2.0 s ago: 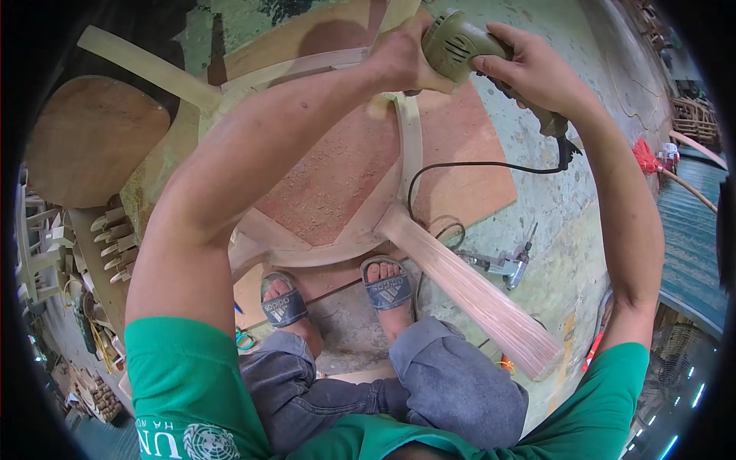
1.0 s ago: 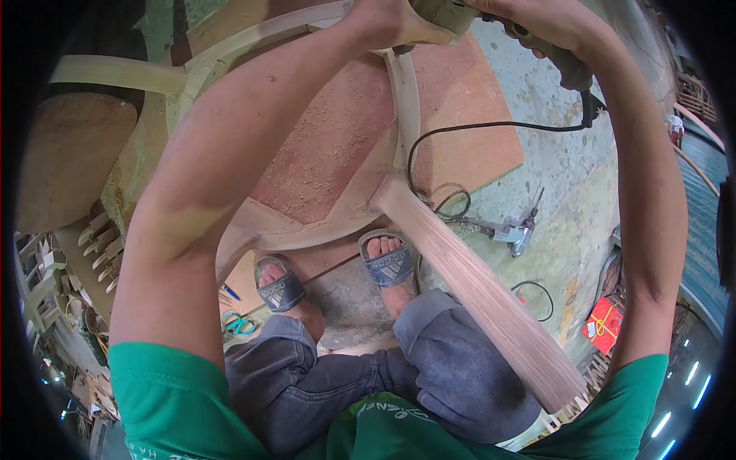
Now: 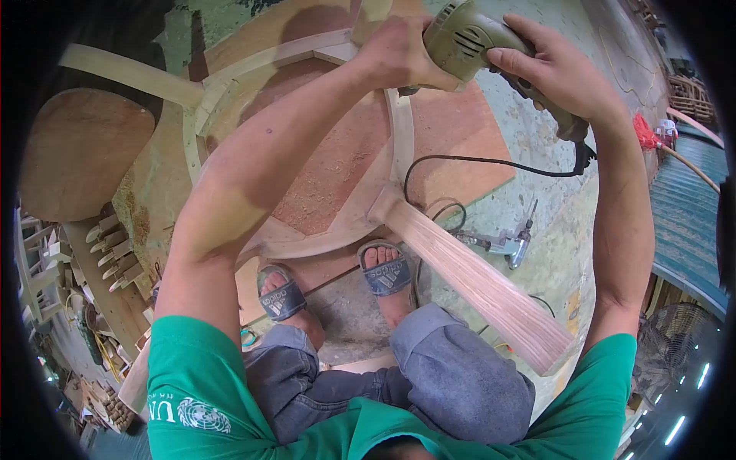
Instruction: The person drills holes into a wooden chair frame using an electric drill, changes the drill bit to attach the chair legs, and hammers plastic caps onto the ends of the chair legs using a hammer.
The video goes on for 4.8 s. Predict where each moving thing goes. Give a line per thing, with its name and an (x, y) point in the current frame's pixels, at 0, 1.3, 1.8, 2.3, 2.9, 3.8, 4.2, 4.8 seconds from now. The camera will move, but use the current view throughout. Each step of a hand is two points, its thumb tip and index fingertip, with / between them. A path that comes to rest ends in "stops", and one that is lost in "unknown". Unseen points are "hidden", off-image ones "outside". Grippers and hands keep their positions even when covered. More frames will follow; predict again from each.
olive green electric drill: (474, 46) hidden (461, 81) (664, 222) hidden (128, 443) (158, 364) (207, 338)
orange-tipped drill bit: hidden hidden hidden hidden hidden (125, 443) (126, 395) (166, 337)

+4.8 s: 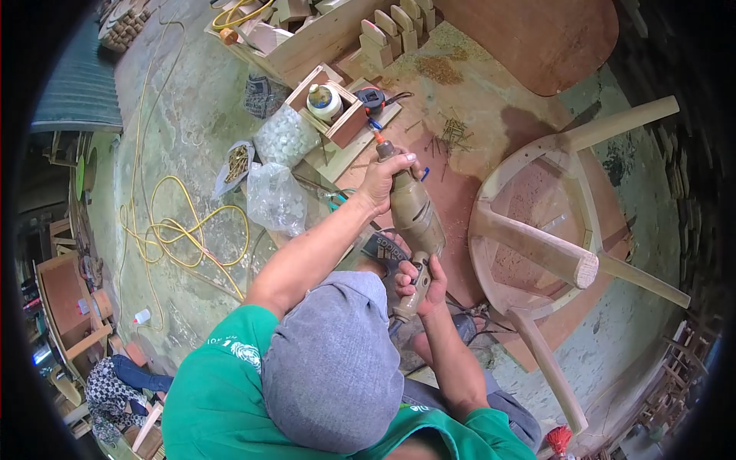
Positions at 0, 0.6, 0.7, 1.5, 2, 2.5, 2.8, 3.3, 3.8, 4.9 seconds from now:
olive green electric drill: (413, 213) (416, 226) (416, 226) (414, 231) (423, 229) (420, 228) (424, 225) (424, 224) (424, 212) (430, 214)
orange-tipped drill bit: (378, 137) (380, 152) (377, 153) (333, 165) hidden hidden hidden hidden hidden hidden
thin metal drill bit: hidden hidden hidden hidden hidden (349, 175) (354, 148) (357, 139) (349, 112) (355, 101)
left hand: (411, 157)/(409, 156) (408, 166)/(410, 174) (406, 165)/(408, 173) (338, 157)/(345, 166) (327, 151)/(316, 154) (349, 176)/(351, 169) (354, 150)/(359, 151) (360, 140)/(372, 144) (347, 112)/(368, 120) (350, 103)/(375, 111)
right hand: (438, 254)/(401, 245) (447, 261)/(417, 243) (445, 260)/(416, 243) (434, 267)/(418, 260) (445, 268)/(425, 253) (446, 273)/(420, 254) (450, 274)/(424, 255) (450, 277)/(431, 271) (446, 275)/(426, 251) (457, 270)/(418, 259)

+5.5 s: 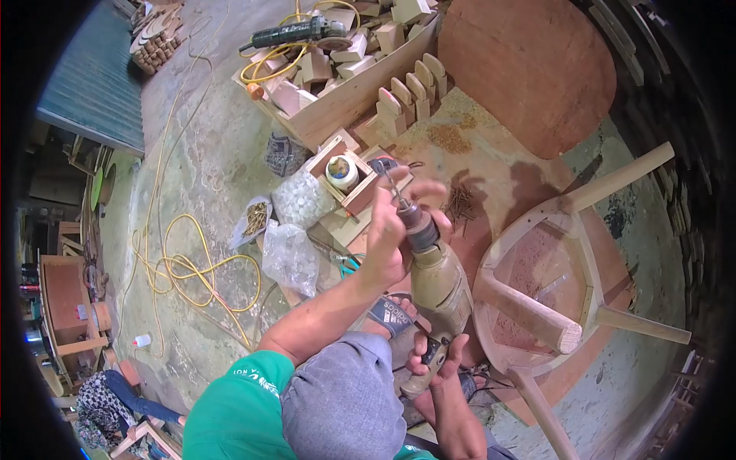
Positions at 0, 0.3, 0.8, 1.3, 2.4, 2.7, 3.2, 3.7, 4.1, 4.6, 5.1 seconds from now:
olive green electric drill: (439, 287) (434, 291) (424, 289) (421, 311) outside outside (552, 441) (552, 435) stops
left hand: (395, 216)/(416, 179) (439, 242)/(437, 235) (423, 239)/(423, 233) (418, 284)/(427, 270) (489, 256)/(529, 198) (310, 261)/(311, 238) (352, 370)/(355, 349) (346, 387)/(351, 367) (318, 380)/(325, 361) (303, 325)/(303, 316) (283, 272)/(282, 259)
right hand: (472, 336)/(426, 331) (462, 334)/(423, 330) (456, 328)/(423, 330) (458, 343)/(416, 340) outside outside (538, 439)/(537, 438) (524, 431)/(534, 429) (553, 408)/(558, 400) (569, 405)/(569, 405) (539, 442)/(542, 443)

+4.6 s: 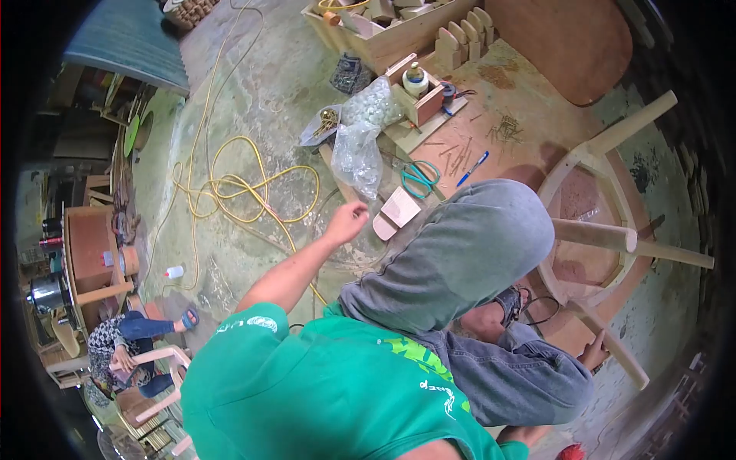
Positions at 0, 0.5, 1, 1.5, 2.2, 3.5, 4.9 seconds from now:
clear plastic bag with a few caps: (357, 159) (361, 154) (358, 161) (359, 158) (407, 163) (452, 141) (445, 144)
left hand: (367, 217)/(367, 211) (356, 161)/(356, 150) (357, 169)/(367, 164) (359, 180)/(361, 163) (425, 150)/(423, 150) (425, 151)/(417, 143) (436, 141)/(440, 131)
right hand: (605, 331)/(603, 335) (579, 365)/(581, 370) (580, 384)/(582, 387) (576, 398)/(577, 400) (561, 291)/(569, 277) (478, 137)/(478, 142) (464, 230)/(466, 232)

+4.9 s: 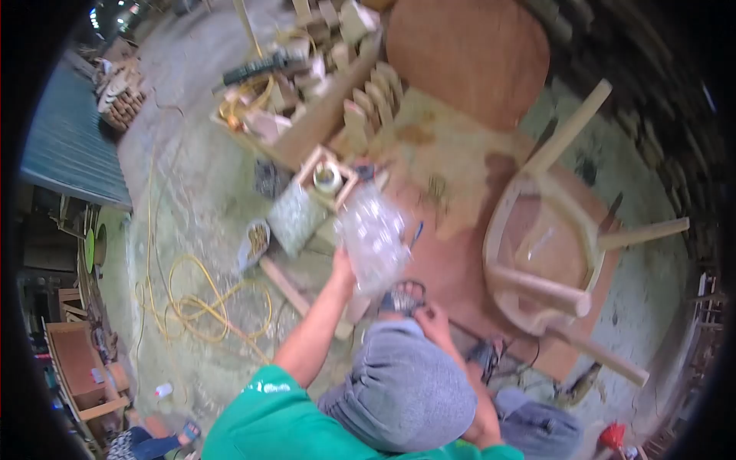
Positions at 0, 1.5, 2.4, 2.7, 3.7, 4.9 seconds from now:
small bag of brass screws: (254, 244) (254, 244) (254, 244) (254, 240) (257, 206) (257, 206)
wooden-handled claw hammer: (290, 290) (290, 290) (290, 290) (290, 290) (279, 281) (499, 366)
left hand: (362, 242)/(363, 228) (353, 260)/(352, 253) (316, 262)/(303, 258) (256, 255)/(238, 256) (285, 278)/(274, 281) (355, 248)/(352, 248)
right hand: (416, 312)/(419, 313) (429, 322)/(432, 324) (434, 318)/(434, 320) (431, 318)/(433, 320) (424, 313)/(425, 316) (494, 401)/(493, 395)

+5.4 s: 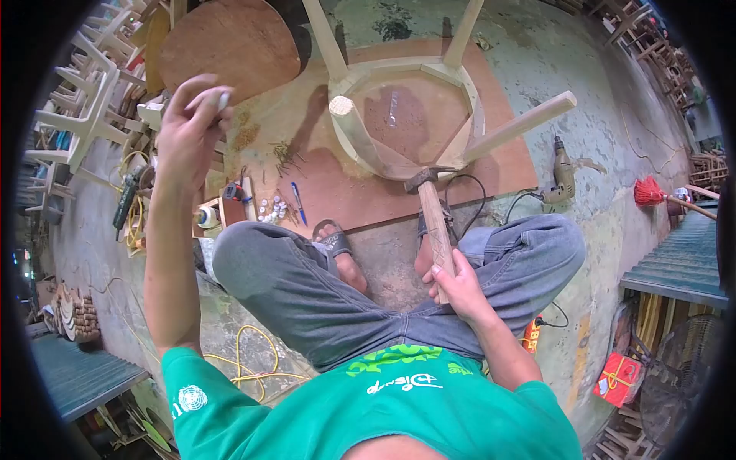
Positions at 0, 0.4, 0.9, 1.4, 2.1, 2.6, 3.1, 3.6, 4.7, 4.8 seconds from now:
wooden-handled claw hammer: (434, 221) (435, 232) (426, 232) (426, 232) (439, 174) (404, 105) (382, 92) (389, 83) (369, 89) (392, 51)
white plastic leg cap: (223, 100) (307, 84) (328, 102) (331, 102) (337, 101) (340, 102) stops
left hand: (214, 96)/(223, 89) (305, 79)/(309, 69) (326, 104)/(327, 91) (330, 104)/(330, 89) (332, 104)/(332, 89) (333, 105)/(312, 79) (331, 106)/(310, 81) (352, 114)/(316, 83) (367, 108)/(357, 112) (367, 109)/(357, 112)
right hand: (433, 268)/(435, 261) (432, 262)/(433, 259) (426, 266)/(427, 259) (427, 266)/(426, 255) (433, 227)/(438, 215) (446, 171)/(456, 157) (441, 155)/(450, 138) (443, 146)/(454, 129) (431, 140)/(441, 119) (431, 135)/(444, 118)

